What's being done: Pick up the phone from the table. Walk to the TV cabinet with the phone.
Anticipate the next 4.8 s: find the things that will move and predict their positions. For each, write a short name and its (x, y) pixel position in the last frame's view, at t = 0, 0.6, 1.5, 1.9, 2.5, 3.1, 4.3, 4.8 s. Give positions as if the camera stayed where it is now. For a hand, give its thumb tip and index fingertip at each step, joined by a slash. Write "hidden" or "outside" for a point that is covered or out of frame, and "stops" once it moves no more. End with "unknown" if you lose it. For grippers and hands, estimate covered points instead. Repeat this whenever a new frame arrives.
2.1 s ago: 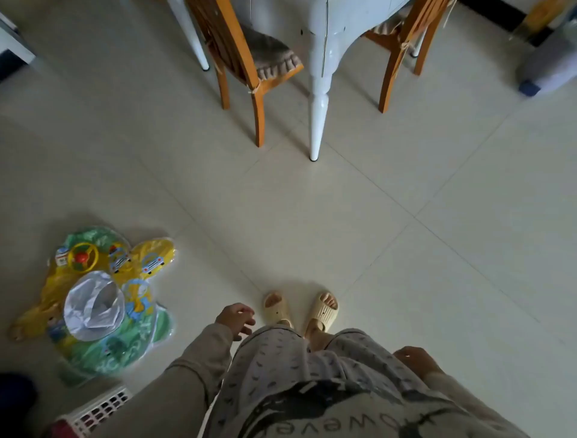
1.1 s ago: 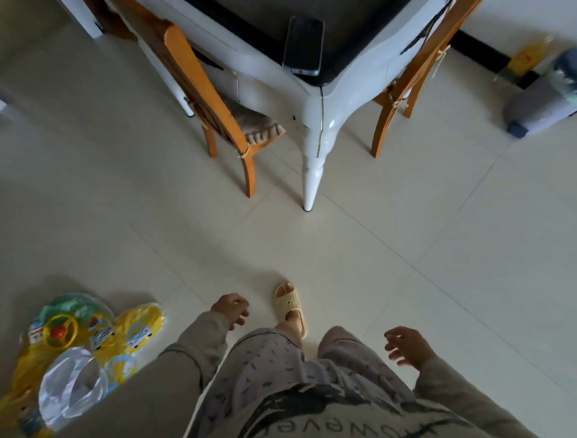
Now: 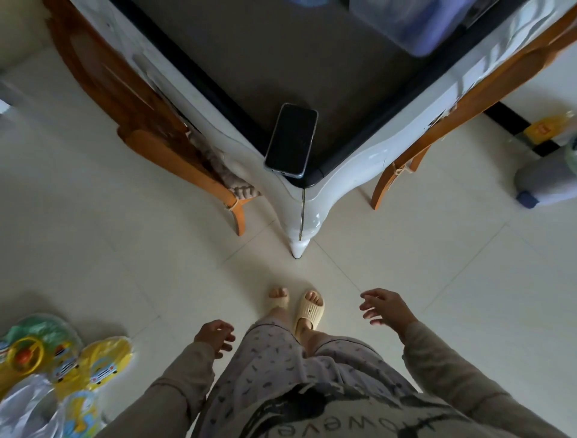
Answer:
black smartphone: (292, 140) (293, 141) (287, 152) (223, 276) (250, 278) (392, 336) outside outside
left hand: (228, 331)/(234, 334) (279, 157)/(269, 150) (286, 147)/(273, 142) (223, 274)/(220, 269) (253, 278)/(257, 263) (405, 346)/(411, 339) outside outside
right hand: (367, 298)/(360, 299) (374, 312)/(370, 316) (378, 310)/(373, 314) (369, 304)/(364, 307) (354, 408)/(350, 401) outside outside outside

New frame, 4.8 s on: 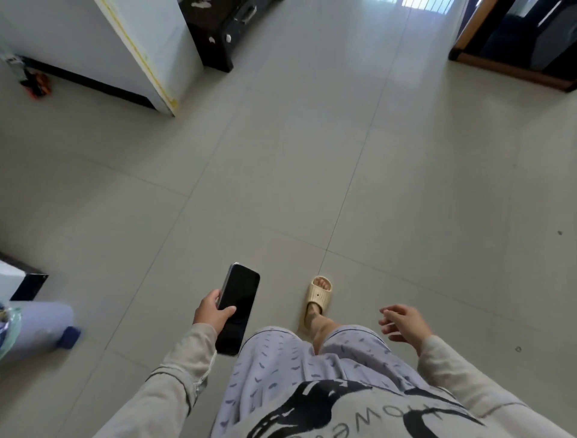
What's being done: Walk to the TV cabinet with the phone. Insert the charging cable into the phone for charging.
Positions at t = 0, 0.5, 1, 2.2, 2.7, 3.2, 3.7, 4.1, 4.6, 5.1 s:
black smartphone: (236, 309) (248, 227) (273, 96) outside outside outside outside outside outside outside
left hand: (233, 309)/(229, 302) (245, 228)/(241, 220) (271, 94)/(268, 92) (270, 3)/outside outside outside outside outside outside outside
right hand: (384, 312)/(378, 312) (377, 191)/(369, 191) (391, 123)/(386, 125) outside outside outside outside outside outside outside

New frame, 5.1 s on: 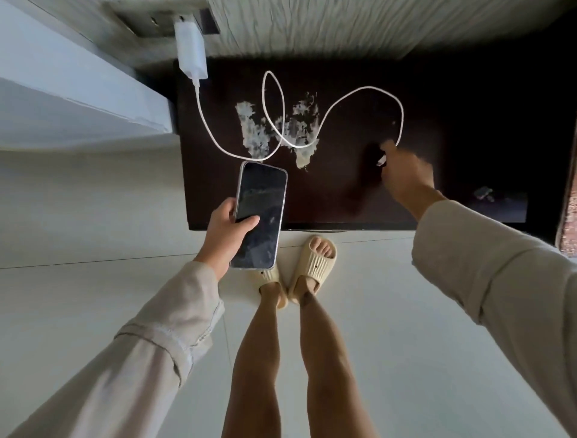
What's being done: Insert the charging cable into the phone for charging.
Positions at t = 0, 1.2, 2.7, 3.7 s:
black smartphone: (258, 215) (262, 206) (203, 171) (272, 171)
white charging cable: (298, 131) (283, 153) (270, 178) (293, 149)
left hand: (257, 214)/(252, 207) (257, 203)/(264, 194) (198, 171)/(195, 150) (271, 172)/(267, 164)
right hand: (394, 166)/(386, 148) (304, 275)/(292, 297) (314, 287)/(304, 288) (325, 230)/(321, 230)

